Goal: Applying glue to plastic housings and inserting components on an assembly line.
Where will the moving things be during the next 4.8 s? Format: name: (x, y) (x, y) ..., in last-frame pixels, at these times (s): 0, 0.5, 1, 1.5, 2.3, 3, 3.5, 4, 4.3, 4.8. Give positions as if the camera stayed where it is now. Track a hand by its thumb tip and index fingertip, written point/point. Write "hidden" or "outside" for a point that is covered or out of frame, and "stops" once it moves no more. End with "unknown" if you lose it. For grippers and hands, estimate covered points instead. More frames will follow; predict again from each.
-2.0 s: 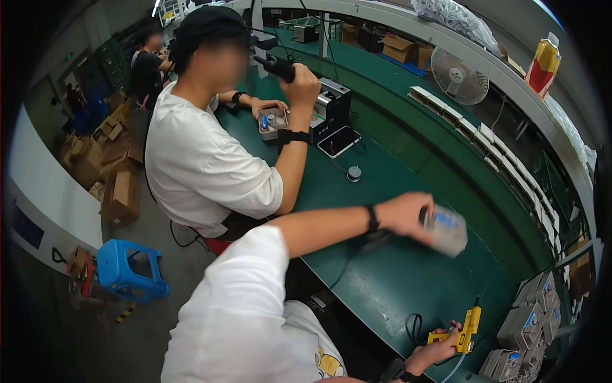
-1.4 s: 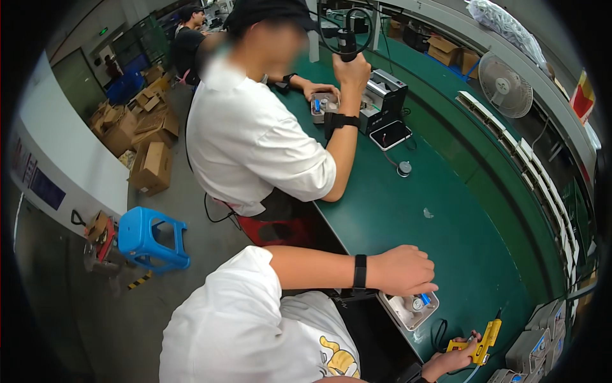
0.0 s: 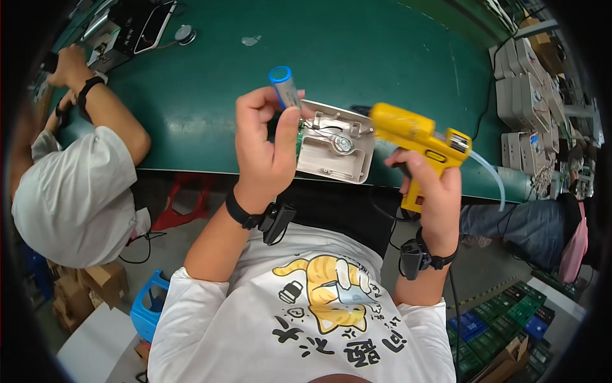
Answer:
yellow hot glue gun: (423, 142) (374, 137) (413, 142) (411, 154) (413, 161) (409, 148) (406, 157) (366, 149) (380, 142) (458, 178)
white plastic housing: (332, 144) (335, 142) (326, 167) (329, 139) (341, 145) (334, 145) (332, 144) (330, 152) (329, 150) (330, 114)
blue cylindrical battery: (284, 89) (283, 102) (323, 112) (338, 111) (342, 123) (341, 123) (340, 121) (333, 124) (325, 124) (324, 92)
left hand: (298, 113)/(283, 95) (294, 127)/(278, 108) (336, 130)/(323, 106) (326, 131)/(328, 115) (323, 128)/(318, 118) (319, 118)/(318, 107) (318, 117)/(322, 108) (293, 134)/(321, 102) (294, 133)/(322, 104) (284, 121)/(283, 80)
right hand: (419, 151)/(405, 146) (358, 155)/(359, 141) (406, 153)/(402, 145) (394, 169)/(396, 155) (398, 174)/(397, 160) (393, 162)/(392, 149) (392, 172)/(392, 161) (357, 168)/(354, 154) (365, 161)/(363, 146) (443, 185)/(434, 170)

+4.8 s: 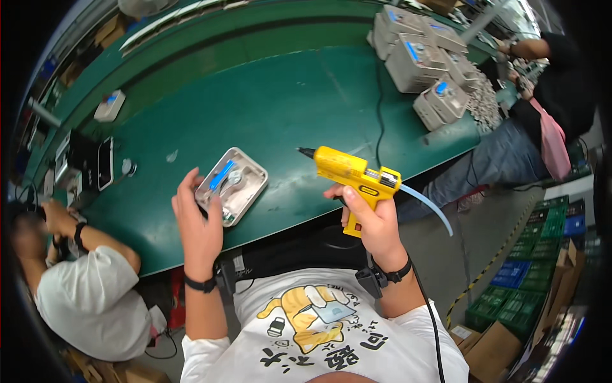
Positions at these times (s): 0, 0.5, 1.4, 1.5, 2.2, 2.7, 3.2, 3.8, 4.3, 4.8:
yellow hot glue gun: (356, 177) (398, 218) (452, 226) (440, 206) (369, 152) (354, 153) (360, 158) (375, 162) (365, 160) (354, 191)
white plastic housing: (231, 187) (361, 140) (456, 89) stops
white plastic housing: (109, 105) (109, 105) (109, 105) (109, 105) (132, 93) (185, 79) (304, 203) (308, 205) (301, 206) (298, 199)
blue cylindrical battery: (221, 174) (353, 126) (453, 79) stops
blue cylindrical battery: (111, 99) (111, 99) (111, 99) (111, 99) (125, 88) (188, 63) (329, 185) (327, 190) (332, 184) (264, 176)
left hand: (213, 203)/(200, 175) (352, 172)/(338, 119) (379, 104)/(373, 71) (315, 95)/(305, 72) (132, 110)/(129, 99) (178, 100)/(173, 90) (287, 205)/(276, 190) (294, 191)/(288, 184) (283, 192)/(281, 185) (274, 192)/(261, 179)
right hand: (342, 191)/(333, 183) (393, 227)/(381, 222) (438, 227)/(433, 218) (422, 208)/(419, 199) (351, 166)/(354, 154) (339, 166)/(342, 151) (344, 170)/(346, 155) (354, 172)/(358, 158) (346, 172)/(350, 156) (347, 203)/(340, 191)

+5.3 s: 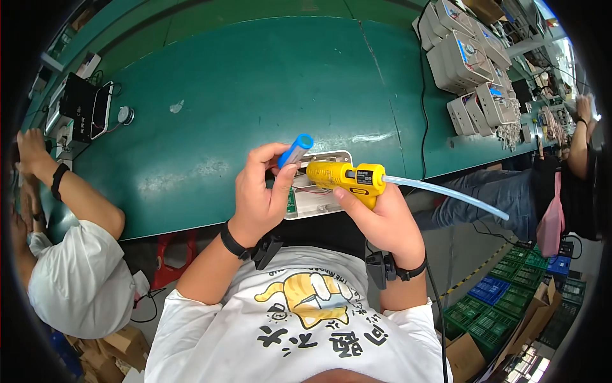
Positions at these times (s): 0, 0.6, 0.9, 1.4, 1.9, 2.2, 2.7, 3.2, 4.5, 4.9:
yellow hot glue gun: (348, 179) (386, 179) (386, 184) (383, 174) (387, 183) (387, 186) (353, 186) (349, 183) (449, 235) (451, 233)
white plastic housing: (318, 188) (325, 188) (326, 189) (323, 188) (319, 187) (318, 186) (317, 188) (322, 187) (425, 113) (426, 110)
blue cylindrical battery: (295, 152) (319, 162) (325, 168) (325, 170) (323, 166) (322, 166) (318, 167) (324, 164) (424, 100) (426, 99)
left hand: (290, 166)/(283, 148) (308, 168)/(305, 156) (311, 172)/(301, 163) (306, 163)/(305, 156) (304, 161)/(305, 153) (300, 163)/(305, 154) (287, 180)/(310, 145) (279, 174)/(294, 147) (407, 93)/(409, 88) (411, 92)/(413, 88)
right hand: (339, 194)/(335, 180) (374, 190)/(373, 179) (374, 197)/(374, 186) (373, 184)/(370, 175) (376, 194)/(373, 185) (374, 198)/(373, 186) (343, 202)/(340, 187) (344, 198)/(340, 177) (433, 253)/(431, 234) (435, 249)/(434, 231)

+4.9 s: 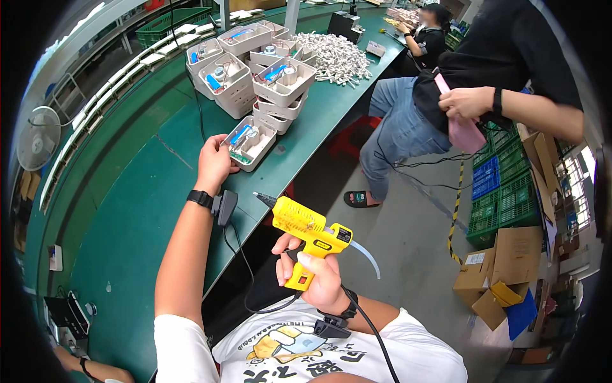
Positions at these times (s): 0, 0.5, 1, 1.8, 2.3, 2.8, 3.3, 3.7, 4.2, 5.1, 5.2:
yellow hot glue gun: (310, 231) (338, 190) (340, 156) (244, 141) (214, 191) (206, 205) (200, 207) (211, 202) (212, 202) (234, 187) (229, 187)
white plastic housing: (55, 258) (55, 258) (55, 258) (55, 258) (55, 258) (67, 235) (65, 232) (120, 246) (154, 284) (143, 322) (144, 325)
blue cylindrical battery: hidden hidden hidden (47, 268) (47, 268) (68, 260) (94, 250) (120, 241) (158, 278) (144, 300) (143, 303)
left hand: (225, 143)/(228, 137) (224, 147)/(212, 140) (255, 168)/(220, 141) (221, 246)/(223, 245) (88, 253)/(83, 254) (64, 257)/(57, 247) (68, 243)/(63, 240) (127, 279)/(120, 279) (153, 289)/(149, 285) (165, 277)/(161, 279) (166, 276)/(161, 278)
right hand: (304, 258)/(291, 245) (323, 211)/(317, 201) (325, 160)/(323, 153) (244, 155)/(235, 159) (211, 205)/(210, 203) (197, 225)/(197, 220) (197, 227)/(195, 220) (206, 224)/(200, 209) (208, 223)/(201, 211) (229, 199)/(221, 203) (230, 197)/(222, 201)

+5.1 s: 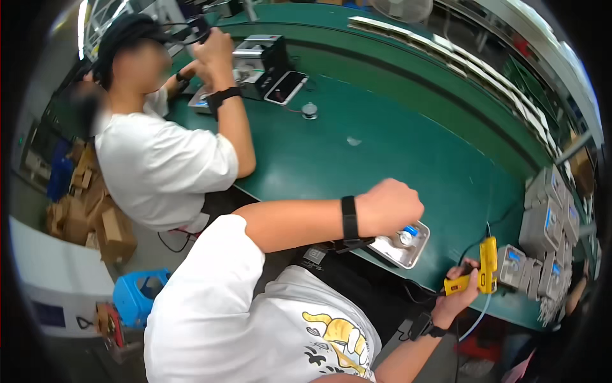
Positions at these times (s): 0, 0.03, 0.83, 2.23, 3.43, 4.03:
yellow hot glue gun: (486, 268) (484, 263) (429, 244) (439, 261) (438, 262) (442, 265)
white plastic housing: (402, 244) (396, 244) (413, 228) (411, 229) (399, 230) (397, 233)
blue cylindrical battery: (410, 231) (406, 229) (392, 198) (410, 217) (406, 220) (402, 222)
left hand: (392, 218)/(389, 214) (394, 219)/(390, 214) (378, 211)/(378, 195) (392, 222)/(392, 214) (389, 218)/(390, 213) (383, 216)/(392, 213)
right hand: (475, 266)/(468, 258) (476, 266)/(470, 258) (417, 253)/(417, 245) (427, 267)/(429, 261) (429, 269)/(428, 265) (429, 271)/(429, 262)

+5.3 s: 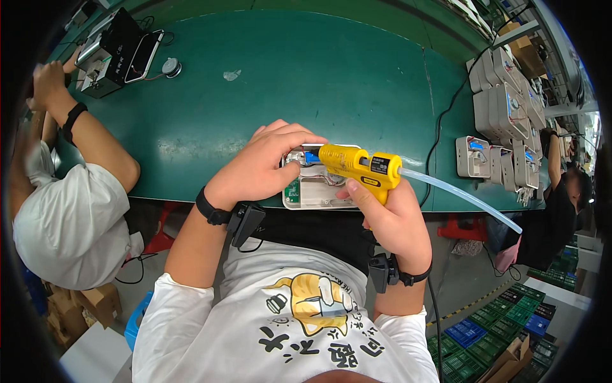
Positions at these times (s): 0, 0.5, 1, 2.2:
yellow hot glue gun: (361, 168) (400, 187) (412, 226) (466, 220)
white plastic housing: (321, 180) (324, 180) (340, 182) (498, 163)
blue cylindrical battery: (316, 157) (326, 159) (347, 164) (502, 153)
left hand: (291, 165)/(323, 143) (292, 159)/(320, 144) (315, 208)/(304, 142) (333, 109)/(318, 109)
right hand: (353, 181)/(349, 171) (390, 200)/(381, 194) (398, 231)/(400, 213) (458, 225)/(450, 208)

